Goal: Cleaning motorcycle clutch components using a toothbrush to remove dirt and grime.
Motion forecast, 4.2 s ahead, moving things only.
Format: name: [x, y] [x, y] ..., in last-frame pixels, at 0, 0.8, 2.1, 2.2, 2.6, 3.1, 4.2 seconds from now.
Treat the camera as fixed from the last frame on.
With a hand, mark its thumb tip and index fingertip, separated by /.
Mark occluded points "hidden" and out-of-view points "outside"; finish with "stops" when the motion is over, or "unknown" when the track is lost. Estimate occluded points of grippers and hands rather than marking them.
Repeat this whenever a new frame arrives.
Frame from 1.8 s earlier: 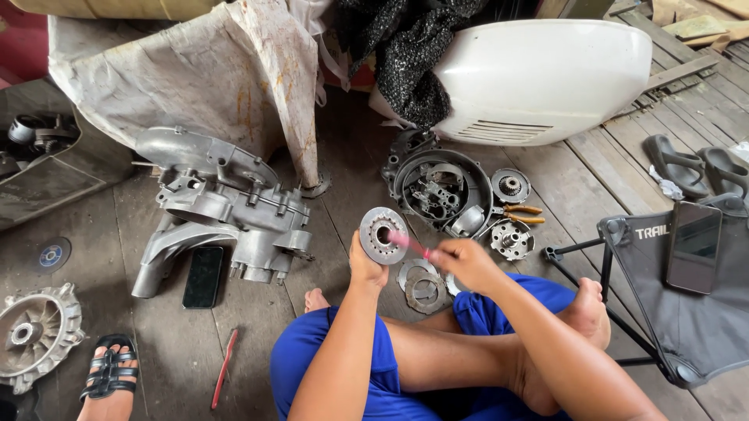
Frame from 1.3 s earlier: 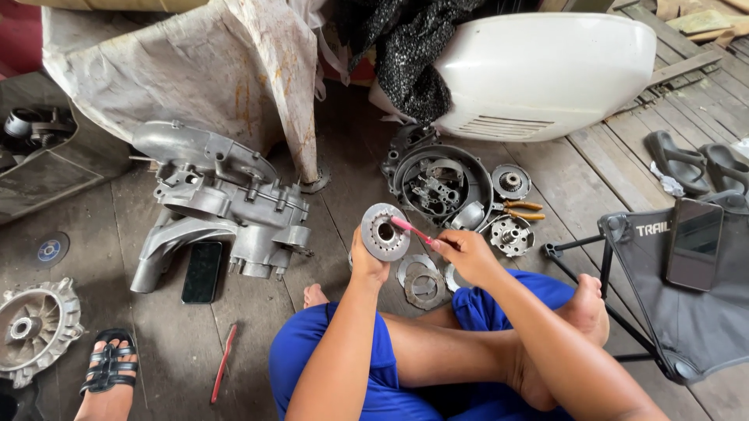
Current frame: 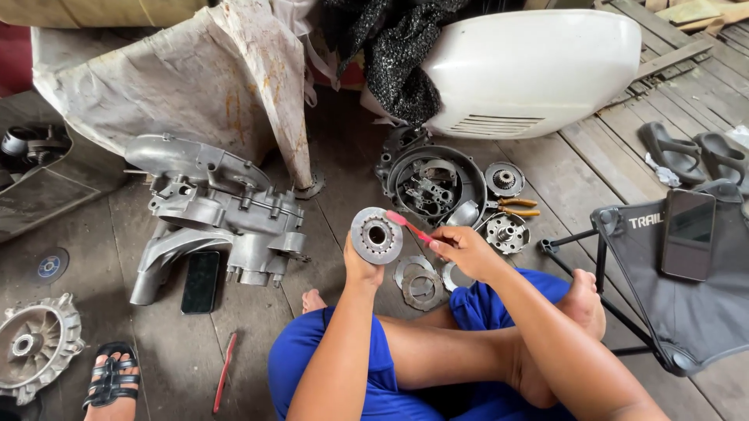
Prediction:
pink-red toothbrush: [415, 232] [399, 248] [409, 230] [403, 247] [406, 243] [403, 249] [411, 240]
left hand: [354, 233]/[362, 233] [372, 230]/[385, 235] [346, 220]/[368, 213] [327, 220]/[353, 215] [346, 224]/[356, 222] [352, 229]/[360, 227] [354, 230]/[364, 227]
right hand: [431, 245]/[425, 243] [417, 256]/[417, 259] [428, 246]/[431, 253] [427, 261]/[431, 266] [426, 257]/[429, 263] [423, 262]/[426, 270] [430, 253]/[431, 260]

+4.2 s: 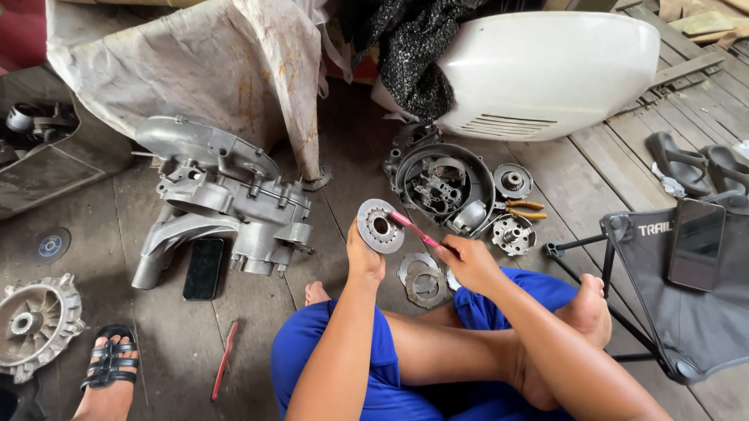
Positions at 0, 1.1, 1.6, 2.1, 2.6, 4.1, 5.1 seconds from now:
pink-red toothbrush: [421, 235] [412, 247] [418, 248] [421, 245] [419, 238] [419, 247] [420, 239]
left hand: [364, 223]/[374, 220] [376, 223]/[388, 223] [377, 224]/[389, 226] [378, 224]/[390, 227] [382, 222]/[397, 225] [380, 226]/[391, 230] [384, 223]/[399, 225]
right hand: [440, 249]/[440, 256] [425, 267]/[434, 270] [431, 267]/[435, 271] [432, 272]/[436, 270] [433, 267]/[431, 263] [432, 267]/[431, 263] [432, 270]/[433, 270]

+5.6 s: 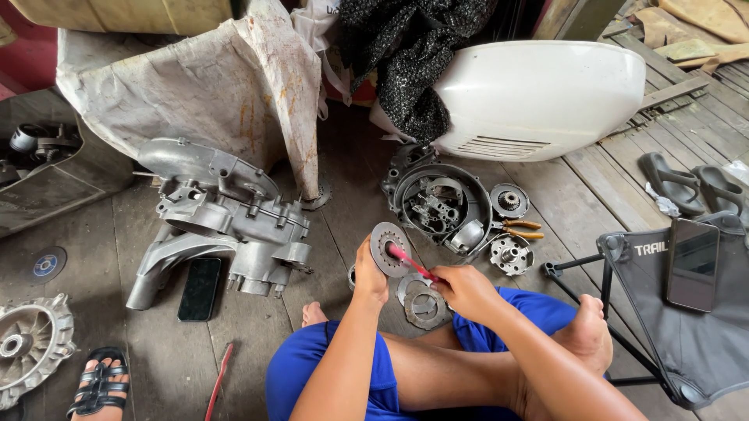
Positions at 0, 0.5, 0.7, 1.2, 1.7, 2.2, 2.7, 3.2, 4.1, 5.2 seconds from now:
pink-red toothbrush: [415, 265] [414, 266] [417, 263] [418, 262] [424, 250] [418, 266] [418, 259] [413, 265] [416, 263] [424, 261]

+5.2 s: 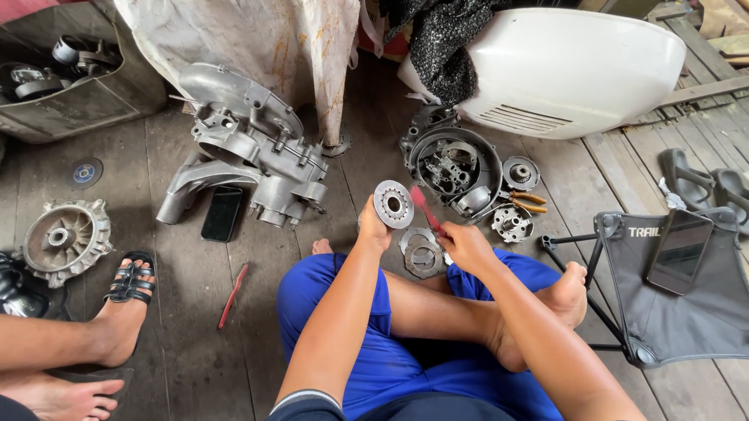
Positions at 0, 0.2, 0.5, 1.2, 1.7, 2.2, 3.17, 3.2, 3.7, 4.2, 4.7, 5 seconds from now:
round metal clutch gear plate: [393, 205] [394, 205] [396, 205] [398, 205] [405, 204] [405, 199] [402, 152] [399, 154] [395, 167] [393, 169] [401, 177] [402, 177]
pink-red toothbrush: [431, 216] [432, 217] [434, 212] [428, 216] [436, 210] [433, 219] [426, 136] [425, 135] [408, 177] [415, 167] [408, 176] [415, 170]
left hand: [380, 193]/[388, 196] [382, 194]/[389, 197] [383, 195]/[390, 198] [386, 194]/[396, 197] [395, 194]/[406, 194] [392, 188]/[405, 190] [387, 137]/[395, 140] [385, 140]/[394, 144] [380, 160]/[385, 165] [387, 161]/[397, 166] [391, 161]/[404, 157] [401, 162]/[408, 167]
right hand: [440, 240]/[441, 237] [442, 236]/[444, 234] [442, 235]/[442, 229] [444, 233]/[440, 226] [448, 233]/[446, 224] [448, 240]/[445, 234] [435, 164]/[436, 152] [434, 164]/[433, 148] [425, 191]/[425, 185] [429, 189]/[428, 186] [421, 196]/[422, 196] [428, 192]/[428, 194]

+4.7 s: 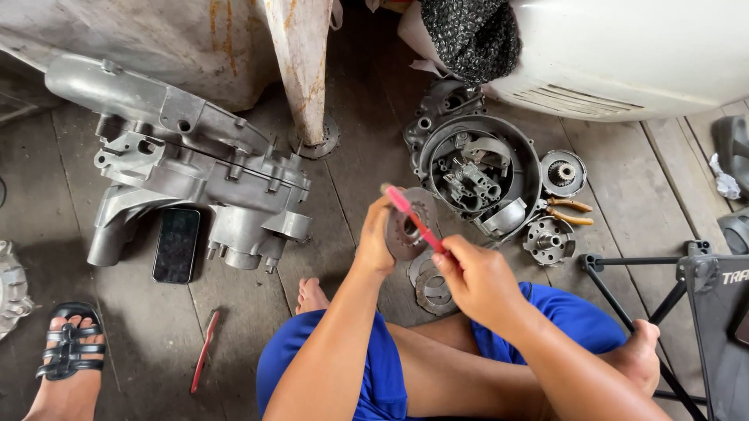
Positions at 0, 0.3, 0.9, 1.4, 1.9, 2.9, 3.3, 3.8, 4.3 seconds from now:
round metal clutch gear plate: [410, 223] [412, 228] [406, 215] [418, 223] [436, 235] [390, 219] [377, 220] [384, 224] [383, 228]
pink-red toothbrush: [420, 226] [431, 219] [437, 219] [461, 220] [464, 220] [442, 226] [423, 221] [432, 223] [429, 227]
left hand: [395, 203]/[413, 192] [410, 206]/[420, 213] [411, 205]/[415, 208] [419, 219]/[421, 209] [443, 243]/[433, 222] [369, 205]/[377, 211] [361, 197]/[366, 204] [382, 206]/[376, 219] [379, 203]/[374, 216]
right hand: [440, 258]/[440, 256] [450, 254]/[450, 255] [445, 243]/[449, 239] [451, 226]/[456, 226] [449, 226]/[447, 228] [444, 221]/[441, 219] [431, 221]/[433, 221] [438, 221]/[434, 214] [430, 225]/[430, 220]

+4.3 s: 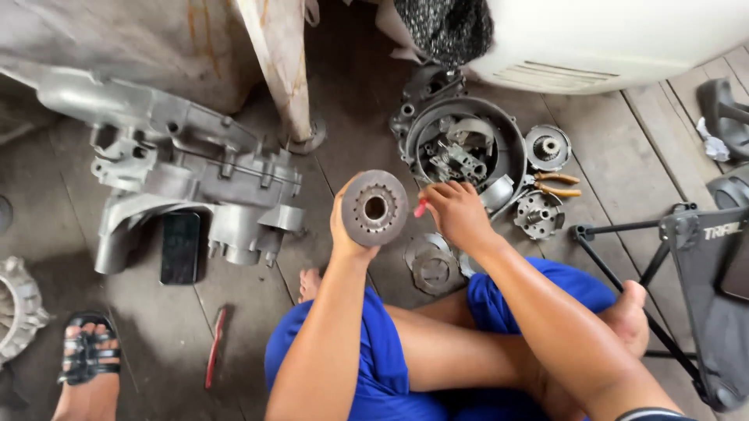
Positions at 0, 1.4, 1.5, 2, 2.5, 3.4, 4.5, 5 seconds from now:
round metal clutch gear plate: [374, 208] [372, 195] [369, 194] [373, 195] [374, 190] [378, 192] [380, 191] [385, 193]
left hand: [370, 185]/[365, 197] [344, 185]/[359, 180] [339, 184]/[351, 181] [356, 185]/[363, 187] [354, 177]/[367, 190] [361, 174]/[375, 190] [363, 173]/[378, 188] [370, 175]/[384, 191]
right hand: [423, 204]/[423, 200] [427, 226]/[435, 224] [433, 219]/[437, 218] [438, 219]/[443, 215] [437, 216]/[441, 212] [435, 216]/[441, 209] [435, 221]/[442, 216] [428, 231]/[434, 228]

